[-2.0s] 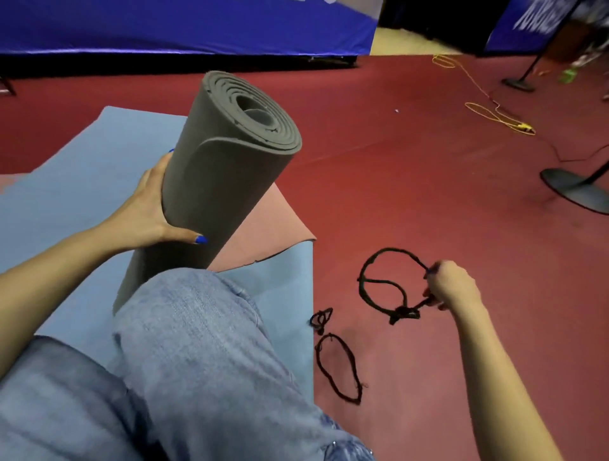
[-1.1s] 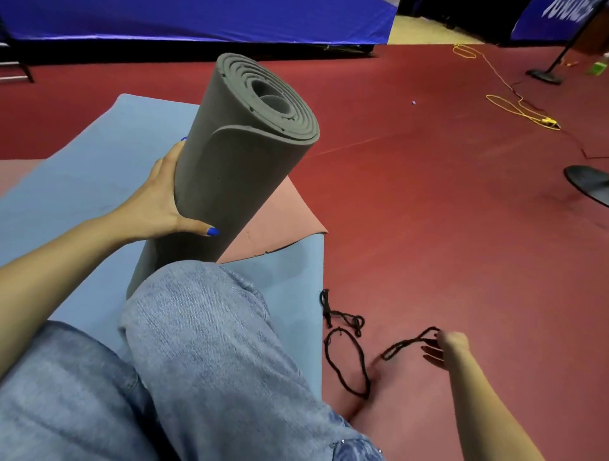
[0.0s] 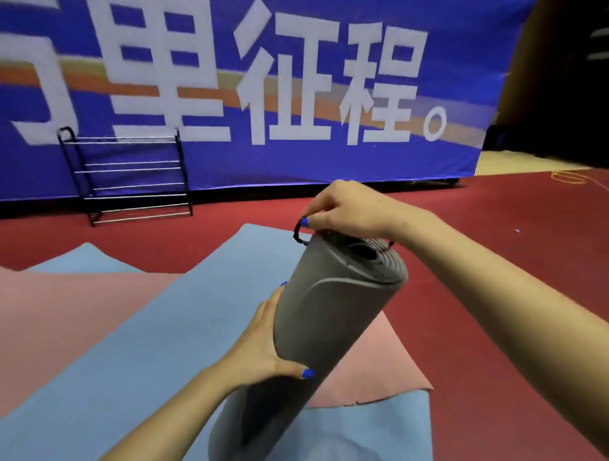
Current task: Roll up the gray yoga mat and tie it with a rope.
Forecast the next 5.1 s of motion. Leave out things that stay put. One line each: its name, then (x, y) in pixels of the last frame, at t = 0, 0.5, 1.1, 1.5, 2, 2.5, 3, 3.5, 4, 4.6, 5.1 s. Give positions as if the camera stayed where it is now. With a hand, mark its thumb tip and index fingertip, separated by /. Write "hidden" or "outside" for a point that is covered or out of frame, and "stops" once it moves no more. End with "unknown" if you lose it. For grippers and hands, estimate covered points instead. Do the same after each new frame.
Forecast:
gray yoga mat: (309, 337) (240, 316) (248, 306) (215, 320) (204, 314) (200, 302) (210, 315) (214, 322) (215, 324) (204, 336) (204, 336)
black rope loop: (333, 238) (273, 218) (289, 282) (224, 268) (221, 274) (227, 276) (237, 309) (228, 305) (220, 312) (217, 311) (213, 335)
left hand: (314, 372)/(288, 278) (255, 345)/(222, 271) (246, 311)/(231, 275) (235, 334)/(198, 274) (227, 338)/(190, 273) (224, 335)/(185, 273) (230, 336)/(188, 272) (234, 336)/(188, 266) (174, 287)/(190, 294) (169, 318)/(178, 321) (164, 335)/(164, 348)
right hand: (303, 218)/(295, 224) (274, 254)/(278, 206) (228, 369)/(233, 330) (255, 234)/(278, 204) (258, 227)/(250, 217) (253, 228)/(255, 237) (261, 312)/(267, 318) (224, 302)/(249, 238) (219, 310)/(247, 249) (268, 296)/(261, 300) (249, 310)/(251, 322)

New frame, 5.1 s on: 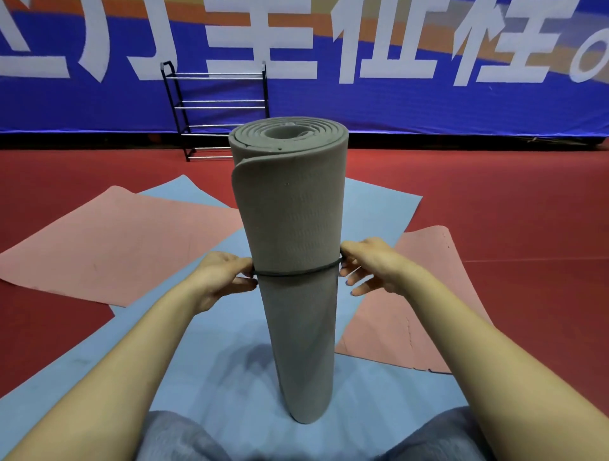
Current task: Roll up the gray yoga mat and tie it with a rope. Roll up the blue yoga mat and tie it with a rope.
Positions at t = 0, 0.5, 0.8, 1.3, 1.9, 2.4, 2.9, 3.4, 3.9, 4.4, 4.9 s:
gray yoga mat: (298, 276) (298, 276) (298, 276) (298, 276) (298, 276) (310, 270) (329, 286) (406, 311) hidden hidden outside
black rope loop: (298, 273) (302, 311) (304, 316) (307, 317) (308, 314) (323, 330) (323, 330) (323, 330) outside outside outside
left hand: (254, 264)/(254, 276) (254, 292)/(248, 304) (262, 290)/(270, 300) (267, 292)/(278, 302) (267, 299)/(261, 308) (264, 171)/(234, 136) (364, 267)/(277, 163) (435, 310)/(361, 177) outside outside (533, 452)/(508, 419)
right hand: (341, 254)/(344, 267) (354, 283)/(356, 298) (363, 266)/(357, 279) (350, 285)/(361, 286) (358, 292)/(354, 296) (352, 186)/(337, 204) (375, 137)/(368, 163) (410, 184)/(409, 169) unknown

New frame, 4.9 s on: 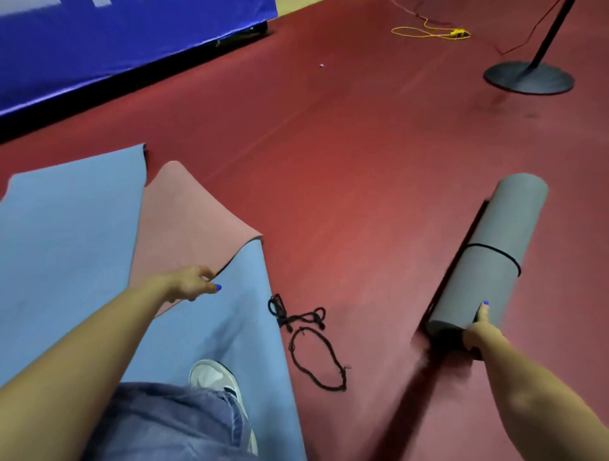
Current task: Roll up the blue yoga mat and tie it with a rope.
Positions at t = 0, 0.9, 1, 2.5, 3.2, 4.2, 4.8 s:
blue yoga mat with alignment lines: (67, 252) (67, 252) (67, 252) (67, 252) (67, 252) outside (1, 296)
left hand: (218, 287)/(211, 279) outside outside outside outside outside outside
right hand: (454, 334)/(487, 305) outside outside outside outside outside (71, 360)/(78, 368)

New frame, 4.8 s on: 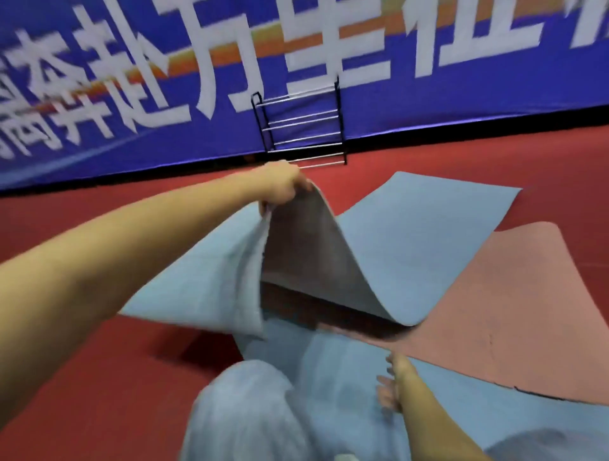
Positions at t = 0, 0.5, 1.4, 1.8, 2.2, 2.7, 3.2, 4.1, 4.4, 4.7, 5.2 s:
blue yoga mat with alignment lines: (352, 252) (409, 127) (322, 302) (358, 264) (418, 235) (352, 267) (354, 273) (386, 234) (358, 286) (359, 280) (348, 284)
left hand: (286, 191)/(309, 189) (250, 115)/(245, 83) (253, 395)/(234, 379) (283, 329)/(287, 321) (309, 261)/(311, 255) (300, 382)/(292, 378) (297, 393)/(289, 411) (288, 257)/(292, 245) (295, 403)/(298, 395) (298, 393)/(296, 374) (268, 418)/(263, 403)
right hand: (382, 355)/(378, 363) (438, 268)/(413, 278) (371, 377)/(389, 390) (408, 253)/(415, 250) (454, 282)/(461, 281) (353, 381)/(355, 379) (429, 363)/(473, 388) (453, 296)/(459, 282) (440, 447)/(452, 458) outside/(462, 449) (424, 443)/(434, 435)

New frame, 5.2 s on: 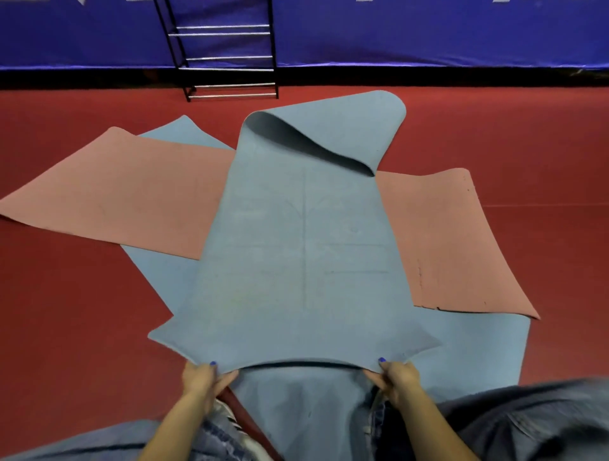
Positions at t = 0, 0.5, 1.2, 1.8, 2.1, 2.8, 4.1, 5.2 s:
blue yoga mat with alignment lines: (304, 223) (304, 223) (305, 222) (304, 219) (302, 236) (300, 251) (303, 265) (302, 271)
left hand: (218, 372)/(209, 358) (229, 364)/(237, 373) (270, 390)/(272, 351) (299, 316)/(293, 293) (301, 337)/(296, 331) (304, 370)/(290, 365) (300, 352)/(288, 351) (300, 345)/(289, 328)
right hand: (376, 366)/(383, 356) (389, 348)/(388, 359) (344, 418)/(340, 348) (321, 317)/(325, 293) (324, 351)/(331, 333) (326, 375)/(319, 368) (320, 367)/(322, 372) (335, 359)/(333, 359)

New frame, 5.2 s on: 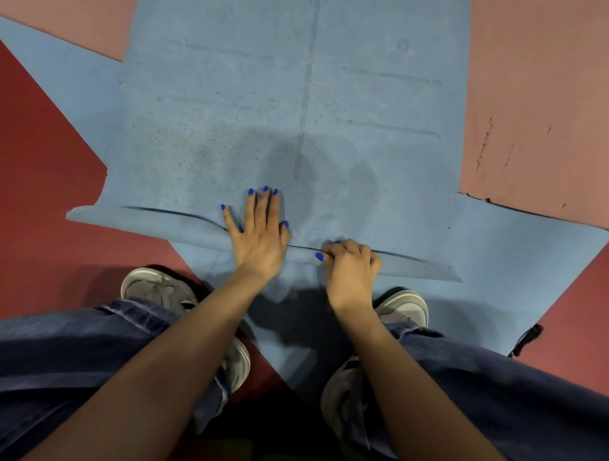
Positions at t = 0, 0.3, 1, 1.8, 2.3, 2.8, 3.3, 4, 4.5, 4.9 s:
blue yoga mat with alignment lines: (300, 114) (301, 108) (298, 109) (298, 108) (296, 114) (295, 124) (293, 123) (295, 131) (300, 126) (300, 127)
left hand: (283, 225)/(271, 198) (313, 245)/(281, 191) (319, 240)/(276, 177) (319, 239)/(278, 180) (319, 239)/(279, 181) (319, 239)/(284, 179) (318, 238)/(285, 177) (309, 230)/(295, 226) (265, 216)/(253, 219) (239, 217)/(228, 233)
right hand: (328, 251)/(325, 248) (334, 250)/(332, 242) (336, 259)/(356, 261) (356, 246)/(366, 246) (372, 248)/(381, 253) (377, 249)/(392, 251) (373, 249)/(390, 259) (366, 242)/(407, 207) (371, 231)/(397, 198) (371, 229)/(397, 198)

